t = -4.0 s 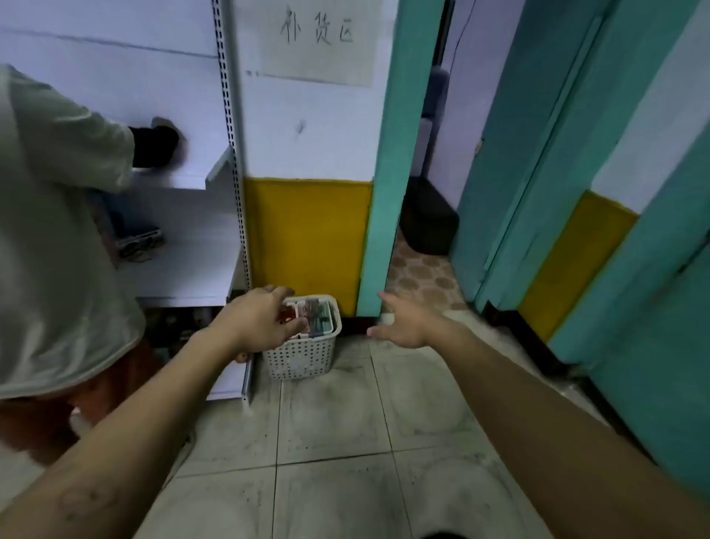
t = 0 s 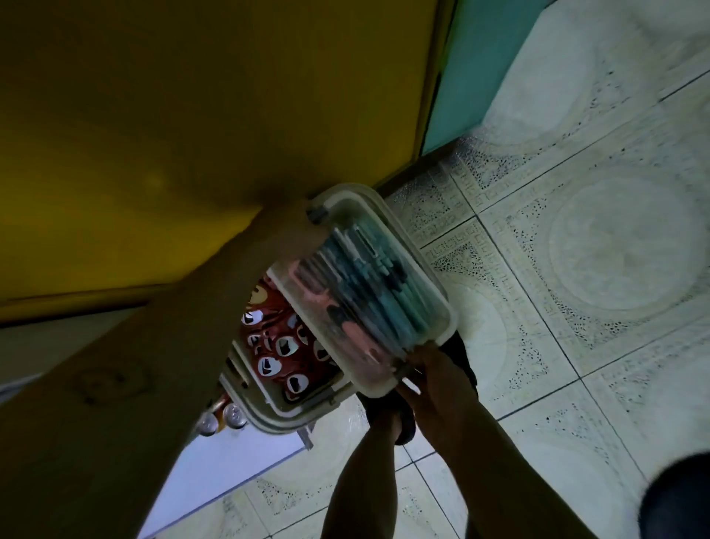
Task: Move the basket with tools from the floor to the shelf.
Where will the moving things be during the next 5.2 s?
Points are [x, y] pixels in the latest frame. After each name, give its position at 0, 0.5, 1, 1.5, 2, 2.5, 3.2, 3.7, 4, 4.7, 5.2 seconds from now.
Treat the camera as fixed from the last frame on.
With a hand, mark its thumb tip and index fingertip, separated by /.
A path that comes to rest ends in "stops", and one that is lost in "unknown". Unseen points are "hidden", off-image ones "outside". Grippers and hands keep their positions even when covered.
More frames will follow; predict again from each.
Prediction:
white basket of pink, blue and green peelers: [361, 291] outside hidden hidden hidden hidden hidden hidden hidden hidden hidden
right hand: [402, 362]/[400, 348] outside unknown

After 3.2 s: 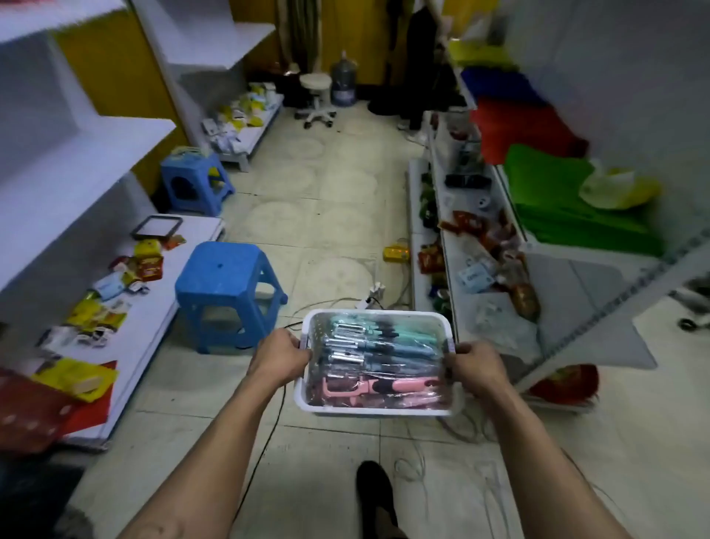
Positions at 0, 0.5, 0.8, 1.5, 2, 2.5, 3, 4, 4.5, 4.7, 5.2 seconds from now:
white basket of pink, blue and green peelers: [378, 363] [317, 264] [266, 231] [192, 181] [145, 162] [76, 168] [77, 146] [102, 108] [98, 108] stops
left hand: [309, 351]/[305, 363] [261, 270]/[252, 282] [213, 239]/[209, 251] [145, 192]/[142, 196] [100, 179]/[103, 178] [31, 189]/[34, 193] [36, 158]/[33, 157] [123, 115]/[88, 117] [113, 118]/[80, 112] [110, 107]/[79, 109] [91, 121]/[74, 127]
right hand: [445, 363]/[440, 367] [367, 250]/[368, 254] [314, 216]/[312, 218] [233, 166]/[234, 170] [174, 143]/[178, 145] [105, 144]/[109, 147] [109, 130]/[107, 134] [124, 113]/[125, 115] [116, 111]/[122, 117] [114, 110]/[121, 114] [103, 118]/[100, 107]

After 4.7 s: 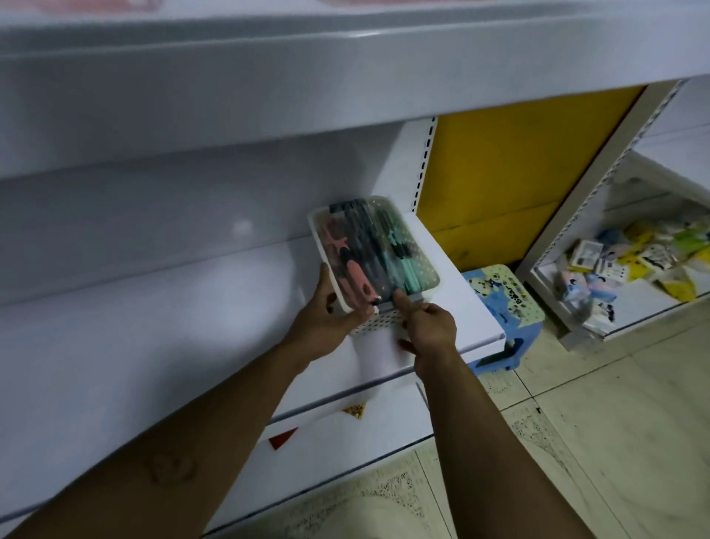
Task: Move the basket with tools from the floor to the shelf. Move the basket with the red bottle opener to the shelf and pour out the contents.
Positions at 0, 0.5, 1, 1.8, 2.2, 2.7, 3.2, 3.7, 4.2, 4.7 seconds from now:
left hand: [381, 303]/[337, 254] [207, 428]/[202, 368] outside unknown
right hand: [397, 291]/[403, 306] [283, 391]/[327, 331] outside unknown

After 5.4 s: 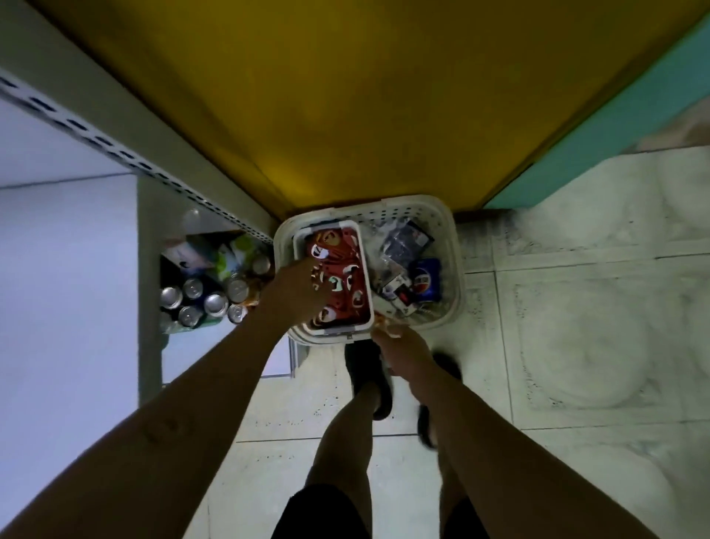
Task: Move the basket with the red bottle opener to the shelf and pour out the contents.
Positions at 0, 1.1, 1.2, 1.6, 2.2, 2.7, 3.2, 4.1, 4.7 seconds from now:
white perforated basket for red bottle openers: [336, 278] [342, 279] [346, 278] [370, 277] [383, 278] [605, 286] outside outside outside
bunch of red bottle openers: [337, 278] [342, 279] [346, 278] [369, 276] [381, 277] [593, 283] outside outside outside
left hand: [333, 285]/[321, 273] [349, 231]/[333, 227] [345, 228]/[329, 225] unknown
right hand: [365, 326]/[373, 331] [379, 310]/[374, 315] [389, 302]/[388, 306] [413, 274]/[415, 279] [430, 287]/[431, 289] [670, 325]/[684, 355] outside outside outside

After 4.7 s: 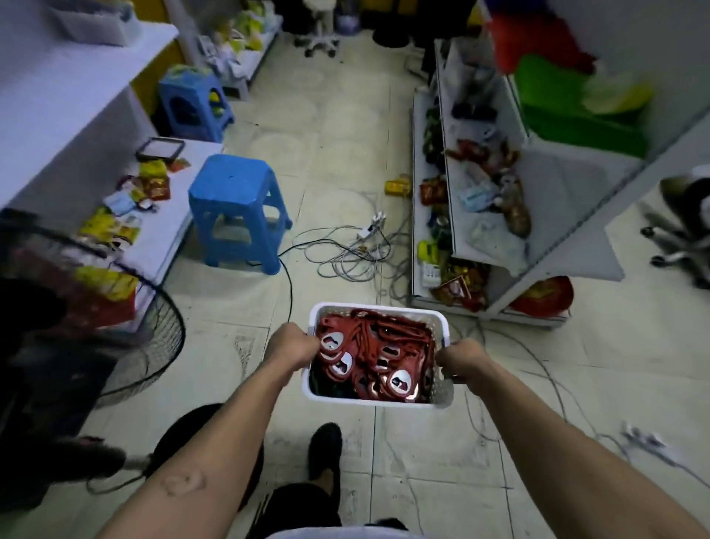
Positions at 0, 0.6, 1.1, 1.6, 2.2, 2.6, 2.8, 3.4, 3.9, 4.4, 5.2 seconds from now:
white perforated basket for red bottle openers: [376, 356] [357, 203] [296, 138] [204, 108] [159, 72] [126, 69] [104, 67] [83, 62] [82, 51] [70, 37] [75, 38]
bunch of red bottle openers: [371, 356] [355, 203] [294, 138] [202, 108] [157, 72] [124, 69] [100, 68] [80, 63] [75, 48] [62, 32] [65, 29]
left hand: [315, 340]/[309, 352] [311, 203]/[309, 206] [250, 152]/[247, 147] [155, 117]/[149, 112] [110, 78]/[109, 78] [75, 70]/[73, 69] [49, 65]/[52, 72] [43, 65]/[47, 70] [82, 66]/[35, 44] [40, 42]/[25, 42] [86, 39]/[85, 50]
right hand: [443, 364]/[442, 366] [402, 203]/[403, 201] [333, 130]/[336, 131] [245, 95]/[251, 104] [200, 64]/[205, 71] [169, 61]/[174, 68] [149, 61]/[151, 64] [123, 53]/[124, 52] [102, 34]/[105, 40] [86, 29]/[96, 47] [87, 28]/[102, 33]

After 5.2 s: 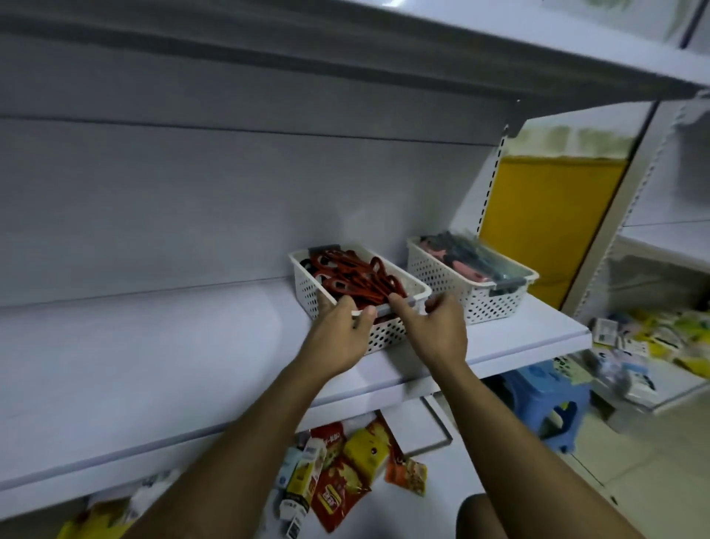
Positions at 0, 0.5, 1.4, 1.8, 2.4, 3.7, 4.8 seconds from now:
white perforated basket for red bottle openers: [357, 296] [370, 286] [295, 307] [292, 307] [265, 296] [283, 292] [265, 294]
bunch of red bottle openers: [354, 278] [365, 268] [291, 287] [287, 290] [258, 279] [268, 278] [222, 314]
left hand: [371, 307]/[356, 320] [357, 287]/[341, 312] [246, 306]/[254, 306] [263, 301]/[253, 259] [222, 295]/[211, 271] [286, 241]/[260, 235] [209, 268]/[230, 277]
right hand: [392, 292]/[419, 307] [412, 275]/[403, 285] [343, 280]/[324, 287] [328, 275]/[312, 275] [284, 233]/[274, 246] [318, 239]/[304, 241] [279, 261]/[270, 265]

